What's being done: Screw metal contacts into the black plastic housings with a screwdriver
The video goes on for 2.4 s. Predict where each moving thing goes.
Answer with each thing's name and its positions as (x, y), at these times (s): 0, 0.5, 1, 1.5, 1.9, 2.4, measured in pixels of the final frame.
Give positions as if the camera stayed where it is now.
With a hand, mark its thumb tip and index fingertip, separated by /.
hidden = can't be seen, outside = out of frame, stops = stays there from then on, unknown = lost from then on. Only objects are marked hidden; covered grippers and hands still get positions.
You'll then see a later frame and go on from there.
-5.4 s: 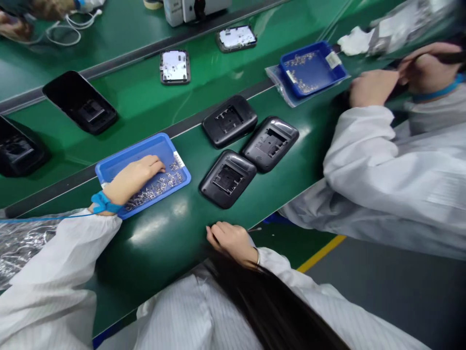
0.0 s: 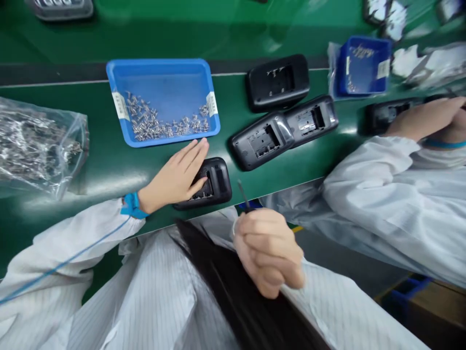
black plastic housing: (204, 184) (175, 200) outside stops
black plastic housing: (261, 141) (261, 141) (261, 141) (261, 141) (261, 141) (235, 164)
black-handled screwdriver: hidden (219, 192) (256, 197) hidden hidden hidden
left hand: (205, 182)/(212, 150) (169, 208)/(168, 197) unknown

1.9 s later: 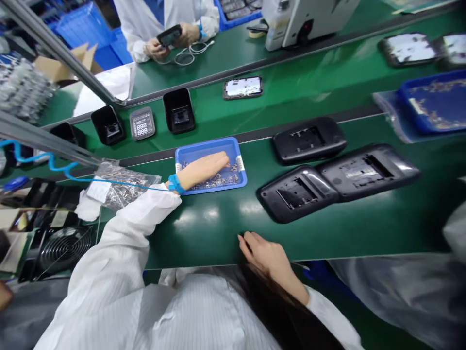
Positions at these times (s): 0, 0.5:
black plastic housing: (297, 193) (267, 213)
left hand: (223, 170)/(226, 172) (220, 222)/(228, 219)
right hand: (243, 235)/(249, 246) (256, 237)/(253, 220)

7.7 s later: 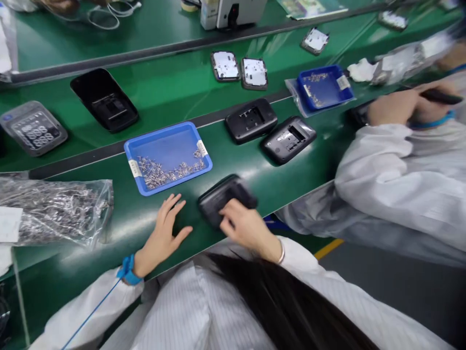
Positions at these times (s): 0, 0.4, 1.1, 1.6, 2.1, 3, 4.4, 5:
black plastic housing: (226, 201) (186, 228) (180, 223) (181, 229) stops
black-handled screwdriver: hidden hidden (226, 160) (206, 226) (217, 227) (206, 232) (210, 180) (194, 191)
tangled metal spring contacts: hidden hidden hidden (188, 217) (180, 220) (179, 219) (163, 223) (139, 207)
left hand: (187, 223)/(186, 201) (180, 225)/(180, 203) (169, 203)/(172, 193) (189, 222)/(185, 218) (183, 223)/(179, 225) (177, 217)/(177, 226) (165, 223)/(164, 228) (134, 212)/(138, 215)
right hand: (221, 215)/(218, 214) (179, 165)/(182, 161) (184, 161)/(186, 159) (195, 220)/(185, 212) (198, 222)/(197, 218) (190, 226)/(182, 222) (169, 224)/(164, 221) (150, 212)/(147, 202)

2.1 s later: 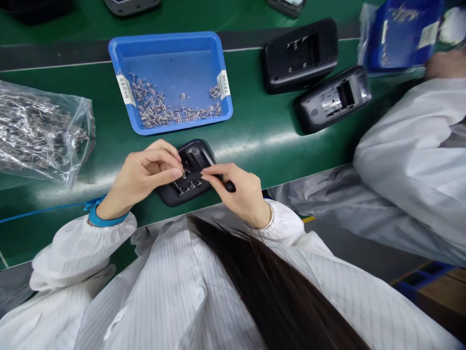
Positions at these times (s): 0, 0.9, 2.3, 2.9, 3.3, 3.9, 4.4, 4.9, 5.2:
black-handled screwdriver: (229, 185) (217, 189) (241, 116) (222, 121) (205, 125) (212, 117) (219, 131) (223, 141) (228, 153)
tangled metal spring contacts: (184, 169) (183, 167) (162, 168) (128, 125) (129, 112) (125, 111) (121, 145) (140, 166) (143, 179)
left hand: (188, 173)/(182, 175) (182, 164)/(179, 176) (166, 167)/(162, 176) (118, 128)/(126, 145) (114, 101)/(121, 123) (123, 121)/(123, 121) (116, 146)/(106, 141) unknown
right hand: (206, 176)/(204, 171) (197, 178)/(186, 171) (171, 170)/(163, 165) (147, 137)/(141, 122) (146, 119)/(141, 110) (143, 110)/(136, 109) (133, 141)/(128, 138) unknown

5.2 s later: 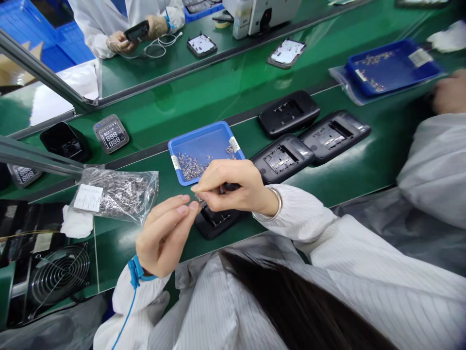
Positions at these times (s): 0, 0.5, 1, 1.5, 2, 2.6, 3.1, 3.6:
black-handled screwdriver: (230, 186) (227, 185) (221, 216) (184, 162) (178, 147) (196, 220) hidden hidden
tangled metal spring contacts: (198, 199) (176, 192) (102, 161) (133, 138) (136, 124) hidden hidden hidden
left hand: (196, 215)/(196, 206) (171, 195)/(165, 196) (96, 160)/(104, 162) (129, 135)/(137, 145) (135, 132)/(143, 130) (98, 165)/(99, 167) (92, 170)/(90, 172) (100, 169)/(96, 171)
right hand: (198, 194)/(195, 196) (196, 188)/(187, 185) (198, 215)/(188, 214) (169, 164)/(151, 127) (158, 143)/(138, 114) (181, 223)/(169, 218) (195, 232)/(186, 230) (200, 233)/(191, 231)

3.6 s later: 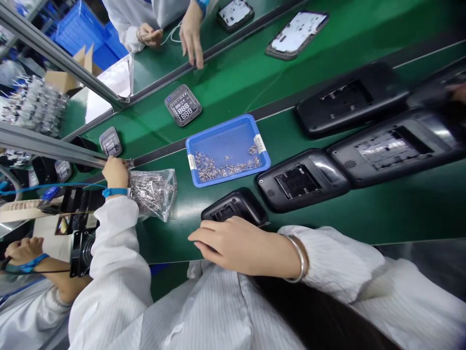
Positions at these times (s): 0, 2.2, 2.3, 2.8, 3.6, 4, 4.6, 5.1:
black-handled screwdriver: hidden hidden hidden hidden hidden hidden (265, 260) (266, 197)
left hand: (128, 163)/(125, 165) (119, 158)/(123, 161) (119, 158)/(124, 161) (118, 160)/(124, 165) (118, 161)/(123, 165) (117, 162)/(122, 165) (170, 189)/(173, 178) (223, 209)/(224, 188)

